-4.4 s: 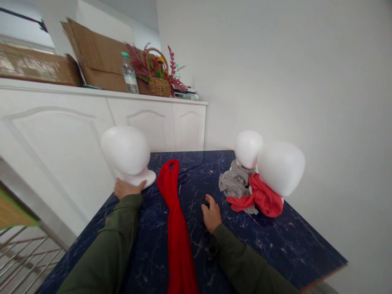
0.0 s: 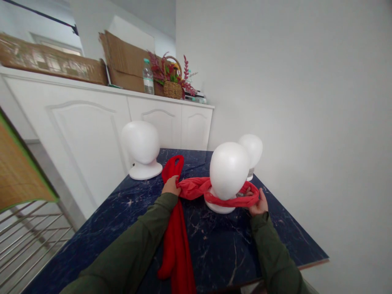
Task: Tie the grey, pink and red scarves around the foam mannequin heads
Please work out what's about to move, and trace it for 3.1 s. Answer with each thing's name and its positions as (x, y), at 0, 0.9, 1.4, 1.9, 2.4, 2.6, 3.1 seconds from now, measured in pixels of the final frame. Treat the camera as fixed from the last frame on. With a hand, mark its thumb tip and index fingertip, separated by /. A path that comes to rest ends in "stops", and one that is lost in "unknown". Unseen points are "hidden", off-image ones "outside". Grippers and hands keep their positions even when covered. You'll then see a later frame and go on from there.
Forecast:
pink scarf: (199, 189) (302, 246) (252, 228) (216, 214) (184, 211) (184, 207) (173, 203)
left hand: (180, 187)/(180, 177) (224, 237)/(232, 218) unknown
right hand: (258, 188)/(251, 187) (329, 231)/(315, 212) unknown

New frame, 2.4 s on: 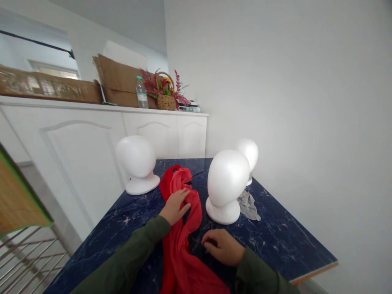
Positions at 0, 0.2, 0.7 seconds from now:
pink scarf: (184, 225) (185, 220) (173, 216)
left hand: (188, 205)/(189, 193) (196, 221)/(197, 213) (180, 206)/(180, 198)
right hand: (209, 248)/(202, 247) (237, 215)/(235, 218) (239, 200)/(242, 187)

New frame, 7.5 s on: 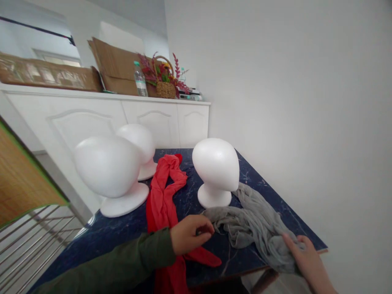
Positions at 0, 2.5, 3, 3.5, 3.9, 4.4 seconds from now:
white foam mannequin head: (216, 170) (134, 193) (43, 233) (51, 226) stops
grey scarf: (257, 225) (183, 233) stops
left hand: (209, 233)/(213, 233) (153, 208)/(155, 194) (75, 255)/(72, 232) unknown
right hand: (285, 238)/(289, 239) (217, 199)/(214, 189) (209, 208)/(210, 198) (209, 208)/(210, 198) (206, 213)/(200, 212) (211, 207)/(207, 210)

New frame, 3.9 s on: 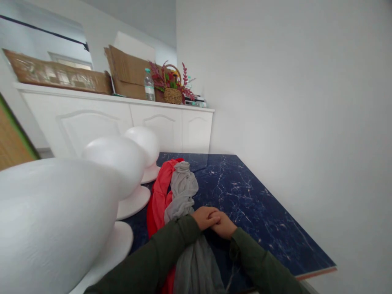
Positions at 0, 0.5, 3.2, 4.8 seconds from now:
white foam mannequin head: (55, 229) (55, 229) (219, 169) (222, 170)
grey scarf: (184, 204) (184, 204) (184, 204) (196, 220)
left hand: (221, 217)/(223, 213) (216, 214)/(216, 216) (218, 195)/(212, 177) (191, 184)/(193, 178)
right hand: (210, 221)/(203, 219) (215, 214)/(211, 217) (218, 202)/(225, 189) (196, 217)/(192, 221)

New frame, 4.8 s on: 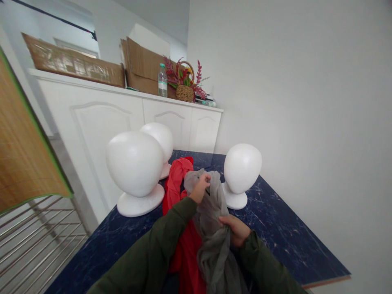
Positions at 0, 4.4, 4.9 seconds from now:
white foam mannequin head: (241, 172) hidden (233, 164)
grey scarf: (211, 220) (246, 200) (234, 201)
right hand: (219, 218)/(213, 221) (228, 210)/(230, 200) (251, 204)/(247, 204)

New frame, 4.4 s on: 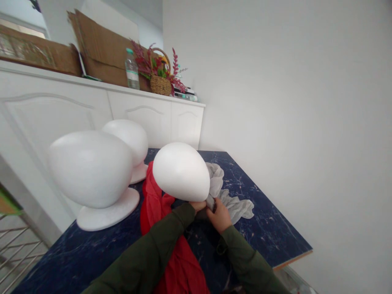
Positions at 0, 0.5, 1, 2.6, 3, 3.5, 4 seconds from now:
white foam mannequin head: hidden (213, 162) (213, 162) (239, 152) stops
pink scarf: (162, 216) (162, 216) (162, 216) (162, 216) (162, 216) (161, 217) (168, 235)
grey scarf: (225, 198) (213, 200) (205, 195) (226, 189) (227, 189) (239, 184) (244, 190)
right hand: (208, 209)/(210, 199) (231, 200)/(227, 201) (231, 197)/(227, 199) (239, 166)/(240, 165) (241, 179)/(249, 174) (241, 193)/(243, 197) (204, 185)/(196, 187)

